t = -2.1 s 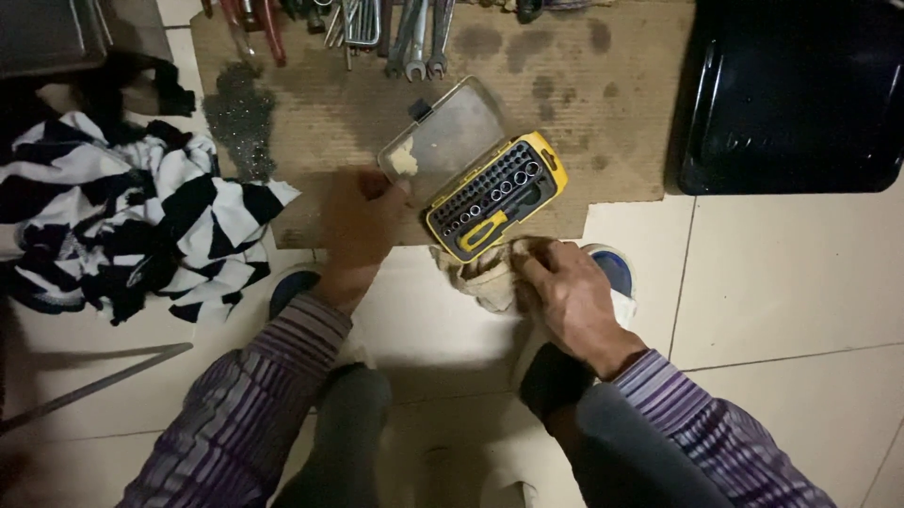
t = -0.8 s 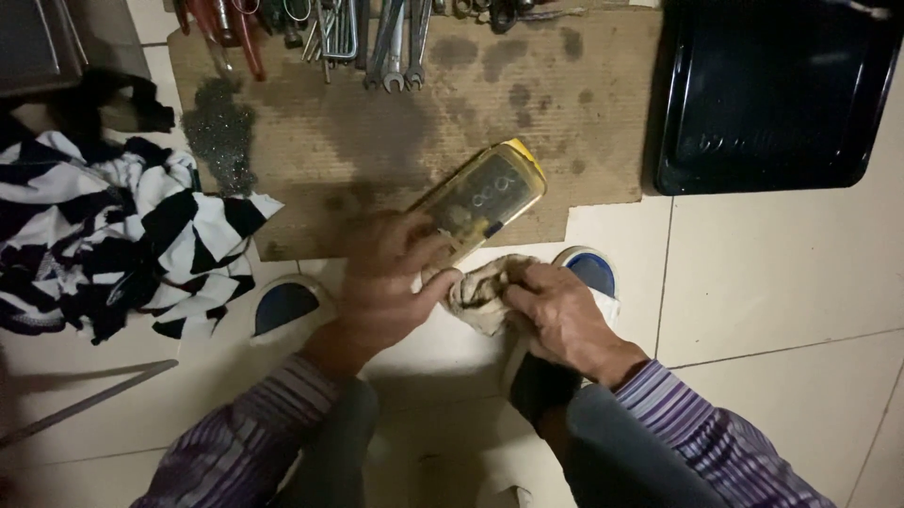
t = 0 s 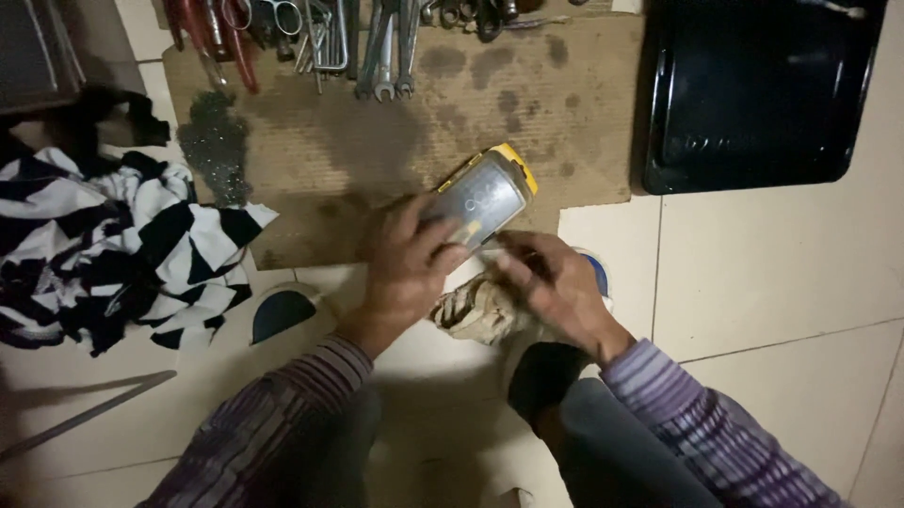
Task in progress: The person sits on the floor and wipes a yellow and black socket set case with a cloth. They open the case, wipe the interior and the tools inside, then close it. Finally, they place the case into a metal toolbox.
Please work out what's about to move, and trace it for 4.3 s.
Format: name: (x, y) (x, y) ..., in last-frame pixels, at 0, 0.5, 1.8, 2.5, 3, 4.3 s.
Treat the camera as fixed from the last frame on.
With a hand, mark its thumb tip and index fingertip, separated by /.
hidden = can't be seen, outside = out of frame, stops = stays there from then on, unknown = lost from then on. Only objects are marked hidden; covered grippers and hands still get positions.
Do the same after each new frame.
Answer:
yellow and black socket set case: (473, 206) (481, 213) (470, 224) (466, 221) (461, 218) (477, 226)
left hand: (463, 254)/(459, 223) (478, 238)/(458, 221) (477, 235)/(474, 210) (438, 182)/(487, 190) (429, 188)/(476, 192) (439, 204)/(481, 212)
right hand: (515, 277)/(501, 237) (495, 237)/(508, 250) (483, 247)/(493, 246) (486, 249)/(494, 250) (486, 244)/(496, 251) (483, 245)/(501, 197)

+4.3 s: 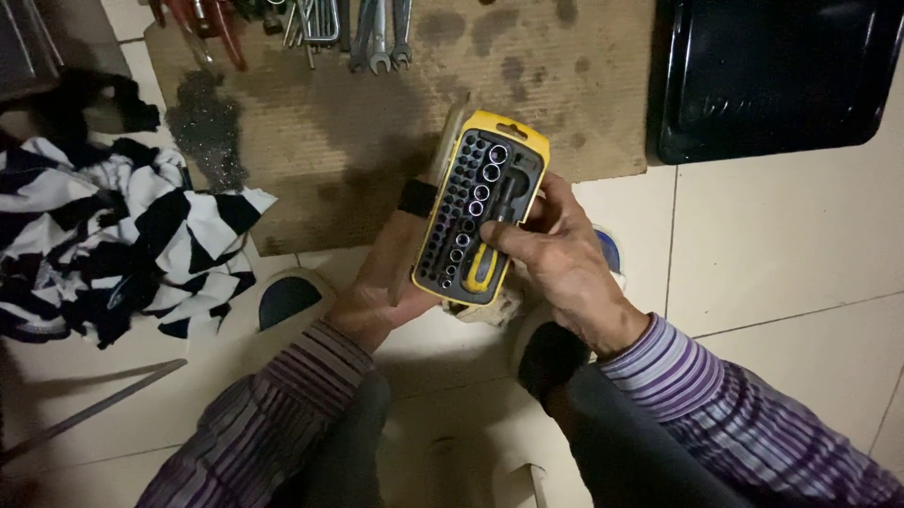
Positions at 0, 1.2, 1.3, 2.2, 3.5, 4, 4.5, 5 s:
left hand: (439, 186)/(483, 194) (420, 190)/(500, 197) (433, 197)/(502, 208) (512, 252)/(504, 230) (499, 262)/(485, 231) (508, 256)/(493, 223) (507, 209)/(498, 214) (497, 203)/(492, 199)
right hand: (486, 229)/(503, 177) (513, 211)/(513, 161) (539, 197)/(518, 169) (532, 198)/(535, 163) (504, 243)/(513, 207) (488, 242)/(495, 222) (475, 252)/(482, 220) (458, 272)/(466, 225)

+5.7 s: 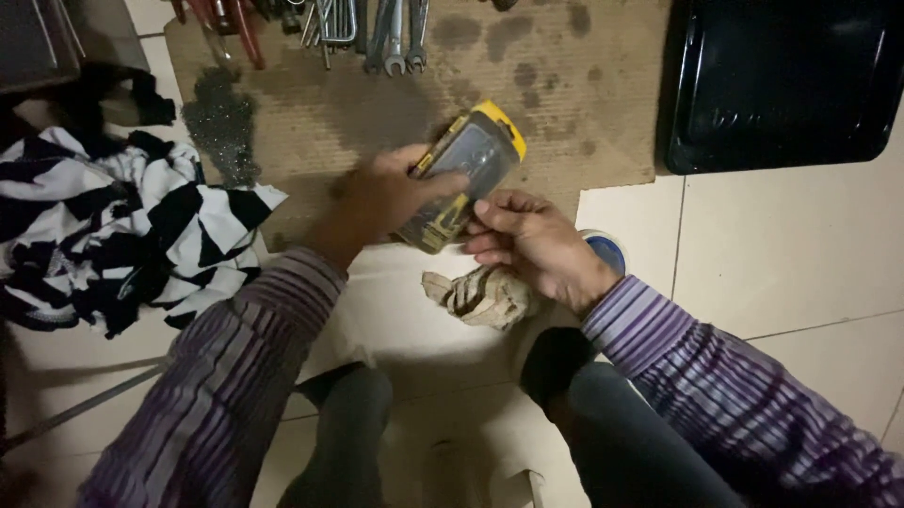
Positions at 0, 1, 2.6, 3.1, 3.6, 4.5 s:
yellow and black socket set case: (459, 176) (454, 159) (412, 183) (271, 60) outside outside
stained beige cloth: (480, 296) (480, 296) (480, 296) (485, 297) (497, 275) (513, 269)
left hand: (493, 188)/(462, 167) (429, 214)/(420, 142) (383, 207)/(401, 188) (259, 115)/(274, 87) (180, 30)/(181, 19) outside
right hand: (470, 203)/(472, 211) (461, 191)/(462, 205) (487, 188)/(486, 176) (511, 332)/(497, 276) (553, 298)/(515, 253) (535, 301)/(533, 262)

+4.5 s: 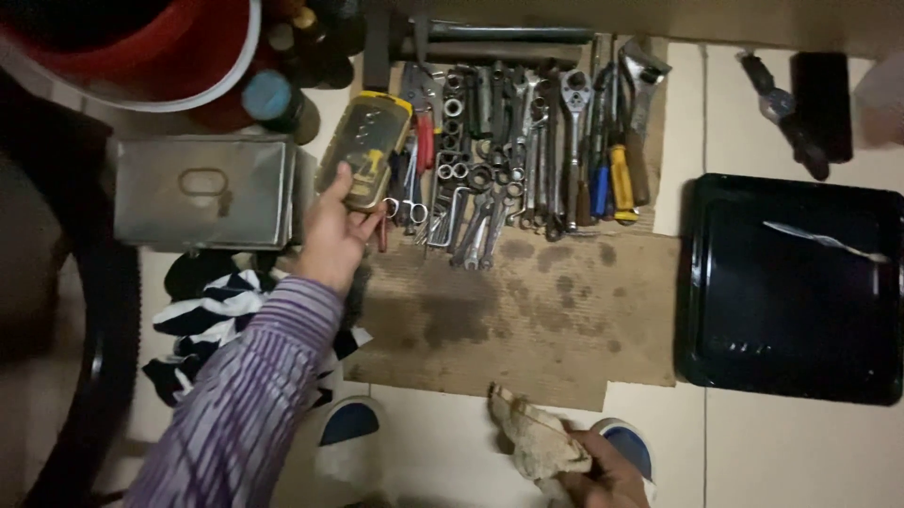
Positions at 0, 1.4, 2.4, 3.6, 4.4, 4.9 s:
yellow and black socket set case: (364, 150) (329, 176) (329, 191) (266, 194) stops
stained beige cloth: (537, 437) (536, 435) (535, 430) (521, 420) stops
steel wool scrubber: (347, 284) (347, 284) (347, 284) (240, 289) (147, 282) (116, 219)
metal toolbox with hinged lid: (203, 190) (203, 190) (203, 190) (203, 190) (238, 184) (231, 175)
left hand: (347, 166)/(353, 171) (319, 199)/(338, 206) (313, 219)/(330, 228) (238, 297)/(249, 293) (158, 288)/(156, 276) (123, 222)/(137, 233)
right hand: (554, 474)/(556, 435) (550, 464)/(550, 430) (555, 466)/(559, 425) (448, 363)/(455, 338) (261, 236)/(242, 212) (183, 118)/(183, 86)

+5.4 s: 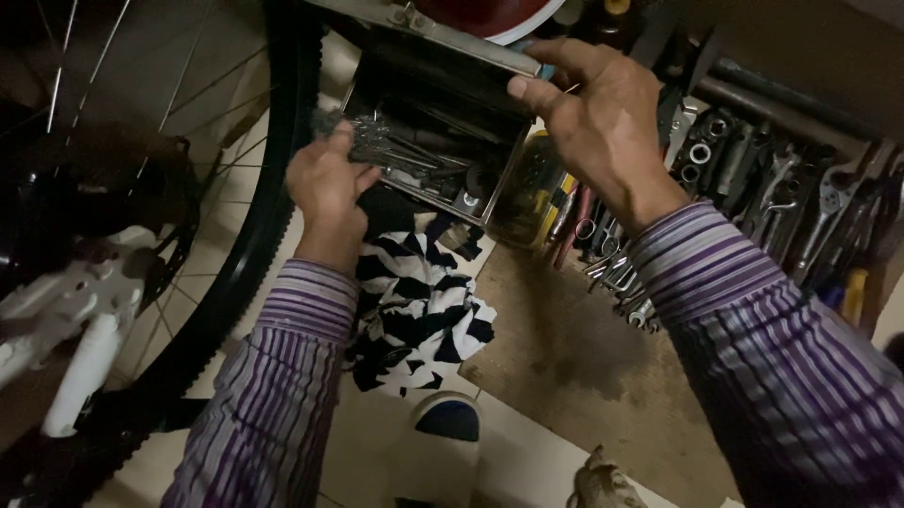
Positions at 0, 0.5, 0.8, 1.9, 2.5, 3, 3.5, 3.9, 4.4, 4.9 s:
steel wool scrubber: (353, 137) (433, 167) (433, 167) (419, 159) (387, 104) (388, 107) hidden hidden hidden hidden
left hand: (346, 128)/(339, 135) (380, 219)/(368, 213) (466, 219)/(436, 178) (442, 168)/(407, 149) (380, 109)/(368, 92) (384, 99)/(367, 85) (402, 164)/(411, 162) (398, 154)/(403, 159) (409, 134)/(404, 141) (386, 93)/(386, 90)
right hand: (514, 88)/(526, 47) (504, 96)/(518, 62) (501, 104)/(516, 68) (505, 99)/(517, 62) (506, 97)/(514, 67) (506, 95)/(518, 60) (505, 97)/(519, 65) (507, 96)/(518, 69) (507, 94)/(520, 64) (509, 90)/(519, 58)

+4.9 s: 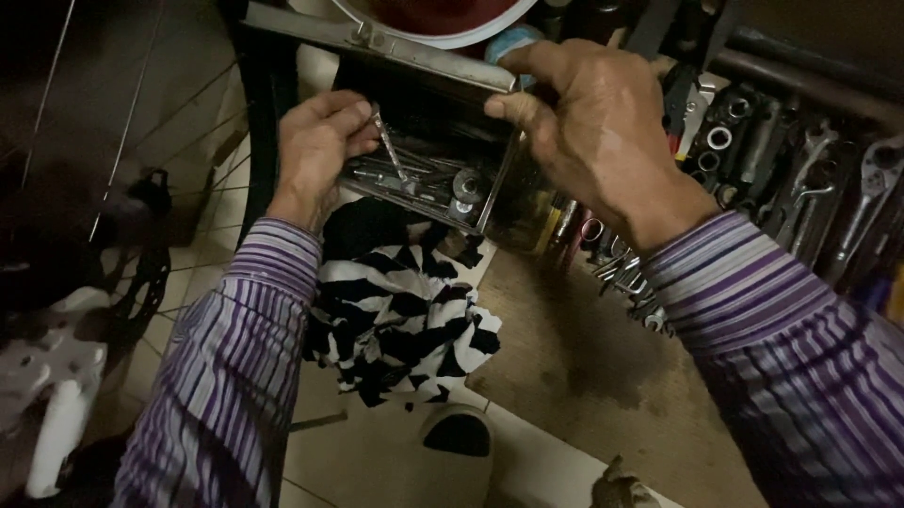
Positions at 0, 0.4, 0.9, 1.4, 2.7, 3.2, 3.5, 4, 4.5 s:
metal toolbox with hinged lid: (421, 137) (421, 138) (418, 136) (412, 136) (405, 139) (405, 140) (403, 141) (407, 136) (414, 133)
metal drill bit: (390, 147) (383, 140) (367, 131) (382, 137) (391, 156) (388, 158) (399, 164) (364, 122) (361, 125)
left hand: (366, 106)/(367, 101) (357, 101)/(364, 97) (336, 95)/(336, 91) (358, 109)/(358, 94) (374, 133)/(370, 109) (375, 134)/(374, 113) (381, 136)/(380, 120) (341, 105)/(336, 84) (340, 106)/(333, 90)

